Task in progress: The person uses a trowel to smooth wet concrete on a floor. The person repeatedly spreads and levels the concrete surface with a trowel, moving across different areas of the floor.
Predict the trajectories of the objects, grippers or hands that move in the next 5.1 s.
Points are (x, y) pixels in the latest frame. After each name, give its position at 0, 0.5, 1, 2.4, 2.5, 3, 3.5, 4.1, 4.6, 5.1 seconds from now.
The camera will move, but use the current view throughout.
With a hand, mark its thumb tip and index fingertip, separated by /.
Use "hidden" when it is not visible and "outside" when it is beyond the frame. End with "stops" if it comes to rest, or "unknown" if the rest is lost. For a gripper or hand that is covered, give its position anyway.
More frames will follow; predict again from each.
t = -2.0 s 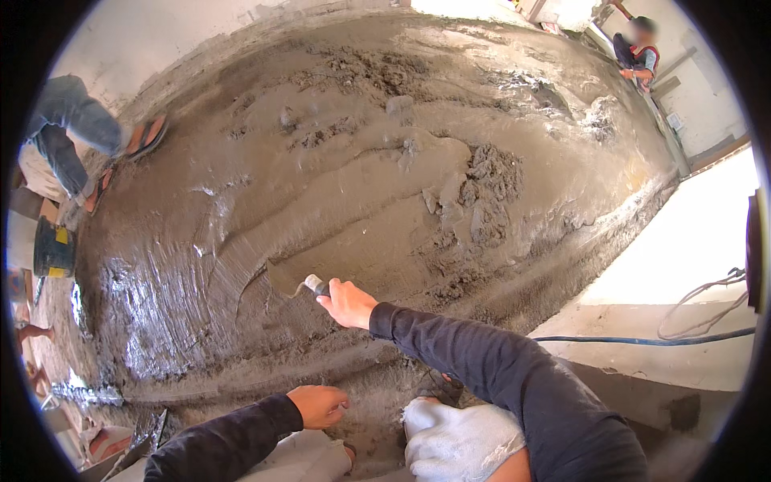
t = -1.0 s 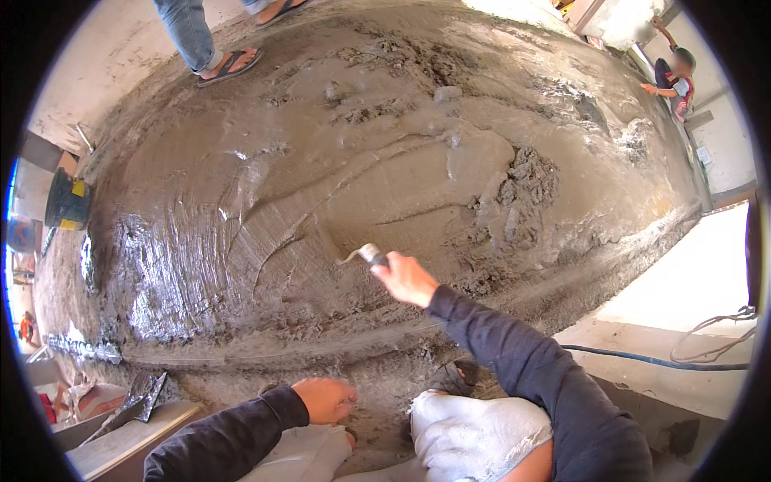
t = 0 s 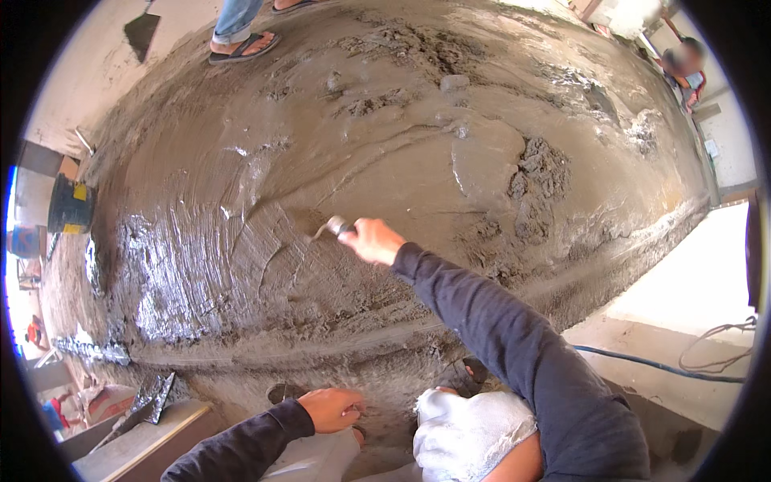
trowel with black handle and metal collar: (324, 225) (488, 157) (347, 267) (250, 255) (213, 251) (234, 220) (293, 181) (285, 199) (266, 182) (358, 153)
left hand: (353, 414)/(357, 408) (361, 392)/(365, 385) (336, 383)/(341, 378) (265, 292)/(264, 293) (233, 280)/(224, 284) (258, 243)/(244, 243) (331, 199)/(312, 202) (288, 238)/(272, 236) (278, 207)/(267, 209) (373, 185)/(355, 177)
right hand: (340, 234)/(359, 243) (494, 172)/(502, 186) (371, 300)/(384, 289) (332, 336)/(330, 316) (351, 330)/(351, 320) (399, 318)/(400, 317) (414, 325)/(414, 325) (398, 324)/(399, 320) (419, 328)/(420, 324) (422, 338)/(422, 335)

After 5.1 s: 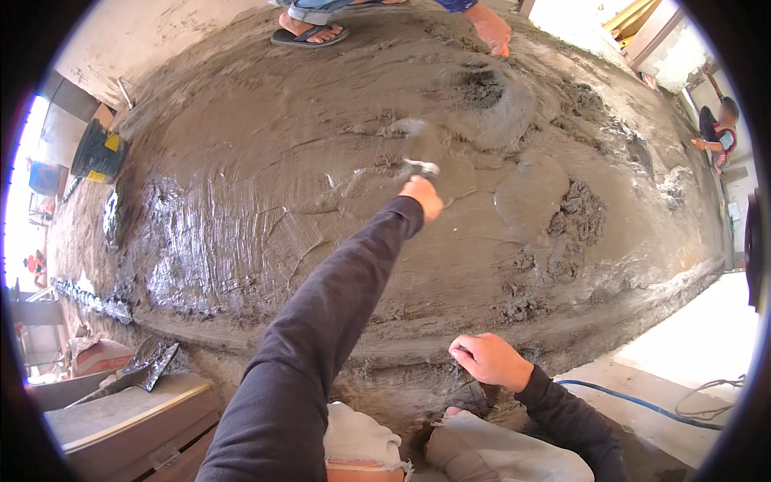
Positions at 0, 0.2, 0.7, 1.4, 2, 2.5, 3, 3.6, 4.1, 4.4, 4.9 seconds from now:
trowel with black handle and metal collar: (422, 165) (457, 189) (278, 220) (413, 200) (292, 222) (396, 216) (279, 202) (330, 177) (260, 188) (372, 149) (389, 182)
left hand: (431, 199)/(414, 188) (454, 226)/(437, 217) (299, 245)/(285, 248) (414, 251)/(397, 240) (312, 256)/(295, 254) (411, 252)/(399, 245) (304, 228)/(290, 225) (341, 216)/(326, 211) (285, 212)/(274, 210) (391, 182)/(378, 175) (381, 226)/(368, 215)
right hand: (456, 354)/(456, 351) (473, 351)/(473, 348) (447, 335)/(448, 332) (455, 349)/(456, 346) (436, 340)/(440, 337) (443, 350)/(443, 337) (459, 349)/(462, 345) (459, 356)/(462, 351) (476, 361)/(478, 358) (470, 360)/(471, 356) (467, 359)/(469, 355)

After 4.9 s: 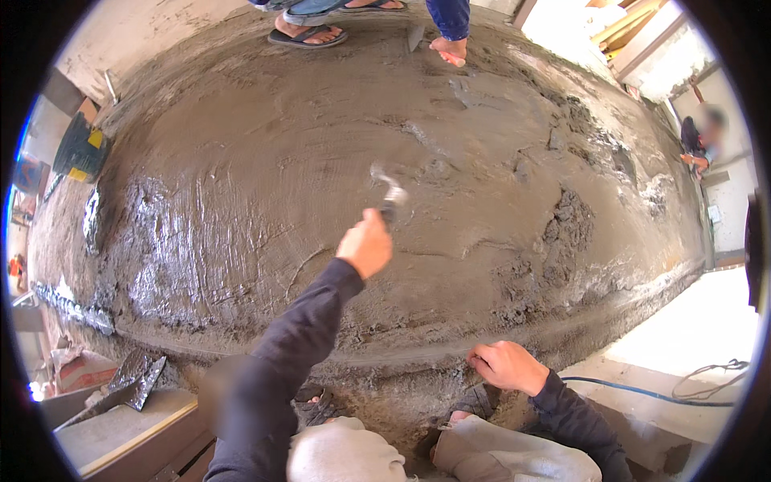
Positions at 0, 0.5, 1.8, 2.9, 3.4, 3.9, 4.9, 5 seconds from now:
trowel with black handle and metal collar: (393, 188) (385, 219) (493, 213) (530, 233) (515, 244) (564, 234) (400, 210) (412, 204)
left hand: (384, 233)/(370, 221) (385, 267)/(366, 257) (422, 396)/(438, 383) (414, 397)/(424, 383) (410, 395)/(421, 381) (409, 388)/(419, 373) (402, 406)/(409, 393) (398, 406)/(405, 392)
right hand: (477, 363)/(477, 359) (441, 347)/(448, 334) (517, 226)/(527, 239) (552, 247)/(563, 256) (540, 264)/(551, 273) (584, 248)/(592, 262) (426, 223)/(442, 241) (434, 217)/(449, 238)

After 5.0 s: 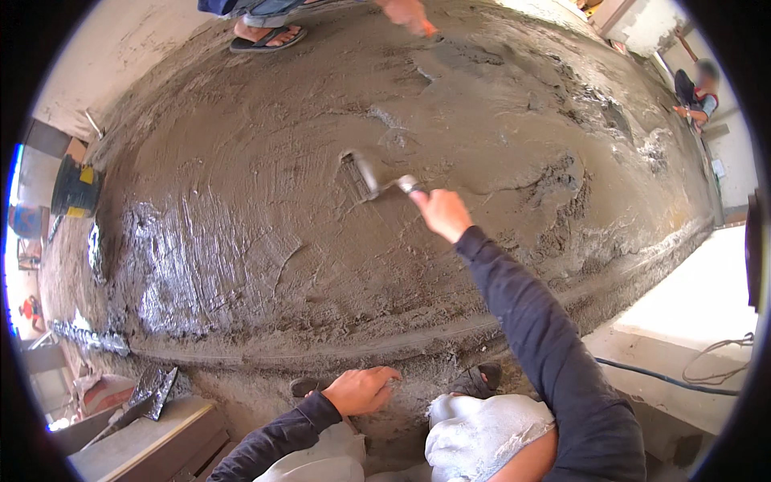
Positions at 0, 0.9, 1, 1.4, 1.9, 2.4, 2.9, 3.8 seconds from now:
trowel with black handle and metal collar: (388, 184) (422, 183) (387, 189) (470, 151) (581, 152) (396, 223) (528, 170) (371, 241)
left hand: (390, 390)/(397, 376) (378, 390)/(385, 376) (378, 390)/(385, 376) (377, 391)/(385, 378) (373, 393)/(381, 380) (390, 394)/(397, 383) (382, 393)/(387, 380) (374, 397)/(381, 384)
right hand: (411, 195)/(431, 214) (443, 206)/(465, 215) (409, 209)/(432, 216) (490, 164)/(505, 178) (590, 162)/(593, 185) (416, 243)/(435, 251) (544, 186)/(554, 201) (397, 265)/(416, 275)

